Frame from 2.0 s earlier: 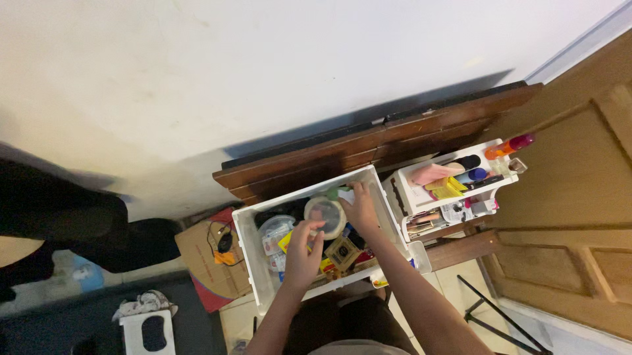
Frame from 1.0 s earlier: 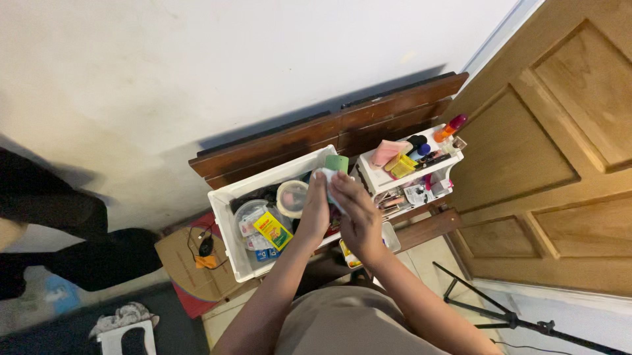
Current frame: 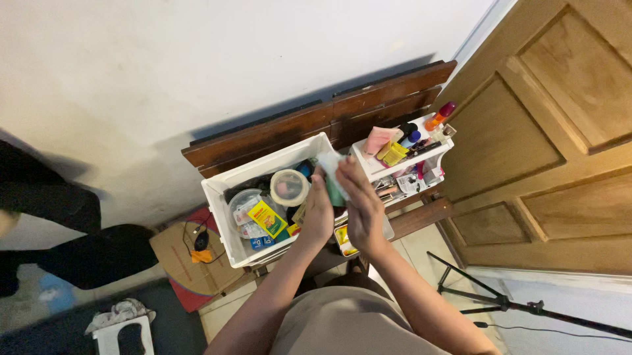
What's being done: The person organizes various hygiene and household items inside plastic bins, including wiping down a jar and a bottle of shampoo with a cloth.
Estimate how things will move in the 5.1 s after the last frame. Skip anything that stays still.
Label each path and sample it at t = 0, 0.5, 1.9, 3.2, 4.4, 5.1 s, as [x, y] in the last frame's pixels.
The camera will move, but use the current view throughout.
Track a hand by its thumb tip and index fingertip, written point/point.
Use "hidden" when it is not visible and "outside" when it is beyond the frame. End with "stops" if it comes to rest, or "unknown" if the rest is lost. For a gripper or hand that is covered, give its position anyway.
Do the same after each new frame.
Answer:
green bottle: [335, 191] [347, 188] [344, 167] [379, 142] hidden [447, 146]
white wipe: [331, 167] [343, 159] [336, 178] [388, 121] [393, 123] [449, 132]
left hand: [314, 179]/[334, 164] [330, 179]/[350, 178] [324, 174]/[343, 169] [374, 137]/[382, 135] [364, 138]/[388, 134] [460, 139]/[444, 130]
right hand: [351, 193]/[339, 171] [362, 194]/[353, 166] [348, 209]/[339, 184] [404, 142]/[403, 115] [402, 157]/[393, 135] [452, 144]/[448, 131]

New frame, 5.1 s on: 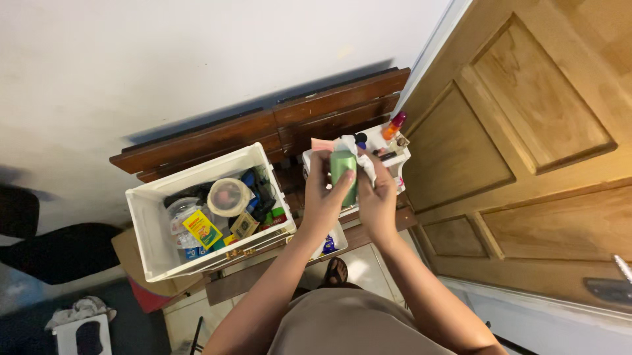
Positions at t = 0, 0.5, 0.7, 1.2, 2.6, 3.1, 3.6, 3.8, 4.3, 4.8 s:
green bottle: [343, 176] [361, 171] [374, 178] hidden [320, 187] [364, 151] [385, 122] [374, 128] hidden hidden
white wipe: [357, 156] [374, 166] [377, 158] [365, 174] [359, 189] [380, 152] [391, 127] [379, 132] [371, 142] [373, 136]
left hand: [353, 169]/[342, 157] [351, 161]/[357, 143] [368, 164]/[365, 147] [336, 171]/[354, 150] [333, 192]/[320, 166] [368, 164]/[361, 135] [370, 145]/[370, 136] [368, 145]/[367, 136] [366, 145]/[366, 137] [360, 153]/[366, 148]
right hand: [360, 169]/[356, 155] [382, 193]/[374, 167] [387, 183]/[379, 161] [373, 204]/[360, 181] [353, 185]/[350, 172] [367, 157]/[375, 138] [386, 132]/[393, 117] [377, 137]/[382, 121] [369, 149]/[373, 129] [365, 137]/[371, 126]

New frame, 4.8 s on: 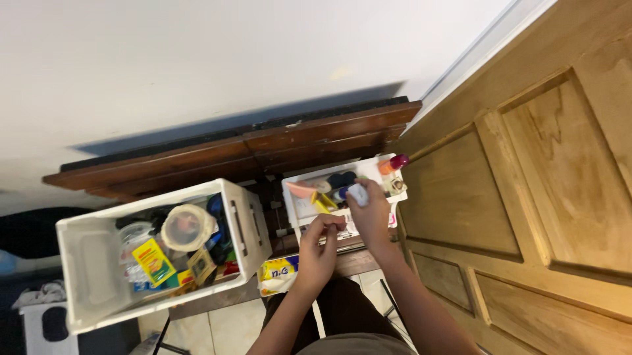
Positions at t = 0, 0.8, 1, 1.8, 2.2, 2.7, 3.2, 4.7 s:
white wipe: [357, 194] [228, 252] [235, 250] [243, 247] [242, 249] [242, 247] hidden hidden
white plastic drawer bin: [158, 256] [158, 256] [158, 256] [158, 256] [158, 256] [158, 256] [170, 247] [213, 252]
left hand: [334, 227]/[342, 222] [208, 293]/[202, 274] [216, 301]/[217, 271] [213, 291]/[223, 278] [213, 291]/[222, 279] [110, 270]/[107, 259] [64, 251]/[92, 247] [140, 241]/[155, 241]
right hand: [348, 195]/[358, 181] [228, 263]/[234, 238] [236, 261]/[240, 229] [249, 257]/[248, 229] [245, 256]/[249, 228] [232, 246]/[247, 238] [264, 217]/[265, 214] [268, 210]/[263, 209]

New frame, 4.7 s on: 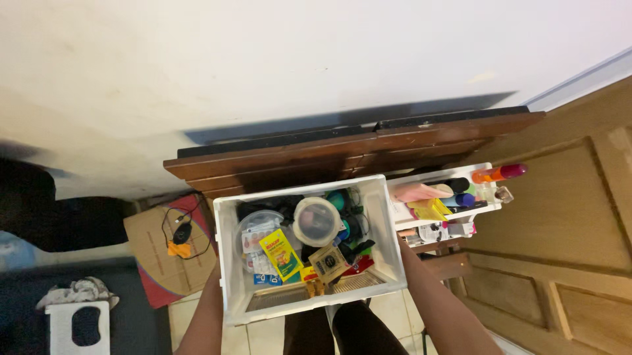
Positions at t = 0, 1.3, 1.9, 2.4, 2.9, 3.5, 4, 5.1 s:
white wipe: hidden [307, 227] [297, 242] [394, 289] [480, 284] [479, 287] [528, 250] [566, 295]
yellow and green sachet: [280, 254] [280, 254] [281, 241] [350, 276] [426, 303] [468, 268] [505, 246] [492, 258]
left hand: [236, 233]/[247, 234] [279, 281]/[286, 274] [277, 286]/[271, 276] [345, 262]/[357, 252] [404, 264]/[434, 271] [434, 236]/[477, 225] [470, 235]/[503, 223] [478, 221]/[477, 218]
right hand: [368, 209]/[358, 208] [301, 235]/[304, 224] [289, 251]/[294, 244] [409, 273]/[393, 267] [481, 293]/[489, 272] [481, 347]/[478, 298] [513, 319]/[520, 260] [570, 307]/[580, 288]

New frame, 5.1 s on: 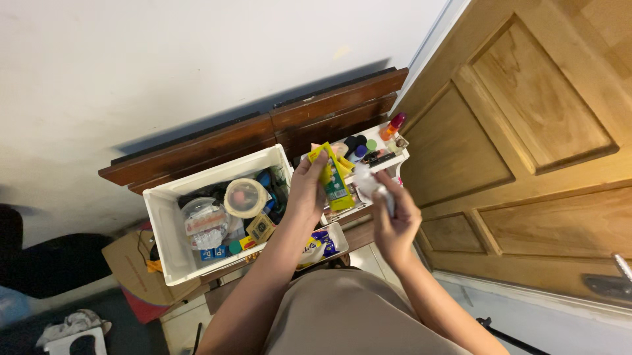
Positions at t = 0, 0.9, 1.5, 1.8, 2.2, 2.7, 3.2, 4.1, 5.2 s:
white wipe: [371, 186] hidden hidden [339, 202] [313, 202] [285, 202] [291, 203] [285, 214] [278, 209]
yellow and green sachet: [333, 178] [317, 179] [318, 192] [312, 202] [296, 202] [204, 222] [199, 229] stops
tan square packet: [261, 228] [261, 228] [261, 228] [261, 228] [261, 228] [261, 228] [261, 228] [271, 220] [208, 216]
left hand: [322, 155]/[326, 155] [283, 160]/[336, 153] [283, 177]/[319, 173] [303, 180]/[311, 174] [292, 188]/[288, 184] [200, 216]/[197, 211] [231, 218]/[222, 199] [264, 220]/[264, 211] [211, 224]/[201, 204]
right hand: [376, 194]/[377, 178] [319, 222]/[313, 181] [350, 202]/[333, 219] [334, 198]/[334, 188] [304, 196]/[306, 191] [272, 204]/[273, 197] [278, 204]/[279, 199] [275, 223]/[277, 214] [276, 211]/[277, 206]

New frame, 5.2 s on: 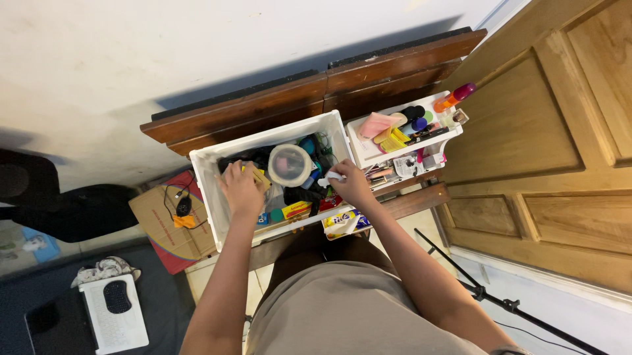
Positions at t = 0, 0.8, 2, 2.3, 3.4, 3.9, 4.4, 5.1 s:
round clear jar with cream rim: [289, 165] [289, 165] [289, 165] [289, 165] [287, 161] [284, 154] stops
left hand: [261, 185]/[252, 164] [339, 187]/[333, 177] [381, 227]/[385, 222] [385, 224]/[386, 222] [282, 187]/[282, 182] [273, 185]/[273, 178] [281, 180]/[281, 174] [283, 181]/[283, 175]
right hand: [330, 178]/[330, 173] [348, 183]/[350, 176] [366, 211]/[366, 215] [375, 211]/[372, 210] [298, 172]/[303, 159] [280, 184]/[285, 141] [312, 158]/[323, 147] [311, 162]/[325, 147]

